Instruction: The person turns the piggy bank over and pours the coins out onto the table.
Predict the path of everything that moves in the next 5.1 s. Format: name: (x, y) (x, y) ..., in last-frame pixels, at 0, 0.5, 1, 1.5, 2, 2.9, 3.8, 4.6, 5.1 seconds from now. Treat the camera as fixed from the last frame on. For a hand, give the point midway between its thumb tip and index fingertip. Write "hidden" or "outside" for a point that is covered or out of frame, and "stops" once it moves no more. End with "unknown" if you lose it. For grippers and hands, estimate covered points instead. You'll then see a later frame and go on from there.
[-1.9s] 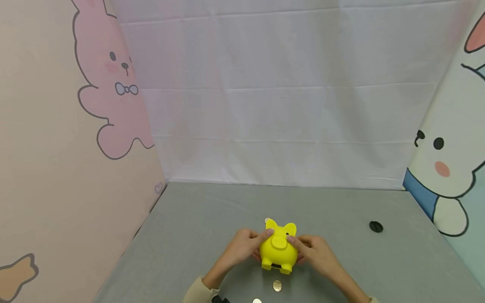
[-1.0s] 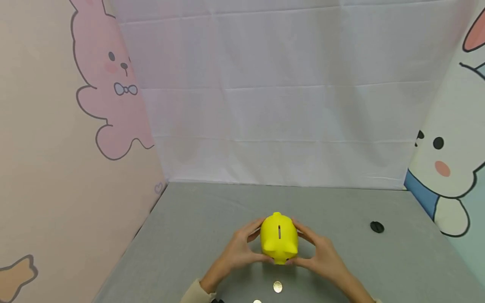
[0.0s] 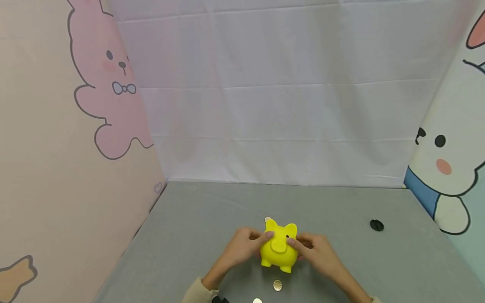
yellow piggy bank: (279, 246) (280, 246) (278, 236) (278, 245) (280, 253) (281, 236) (283, 251) (281, 237) (281, 240)

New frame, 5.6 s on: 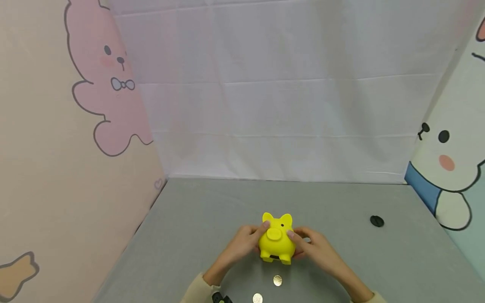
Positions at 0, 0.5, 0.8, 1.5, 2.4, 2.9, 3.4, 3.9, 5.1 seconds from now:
yellow piggy bank: (277, 240) (276, 237) (277, 237) (276, 234) (275, 240) (274, 241) (275, 240) (276, 239) (310, 230)
left hand: (268, 232) (269, 229) (269, 232) (267, 237) (268, 232) (269, 232) (269, 238) (270, 238) (305, 229)
right hand: (287, 233) (287, 232) (288, 235) (290, 241) (287, 237) (286, 236) (284, 241) (284, 242) (319, 230)

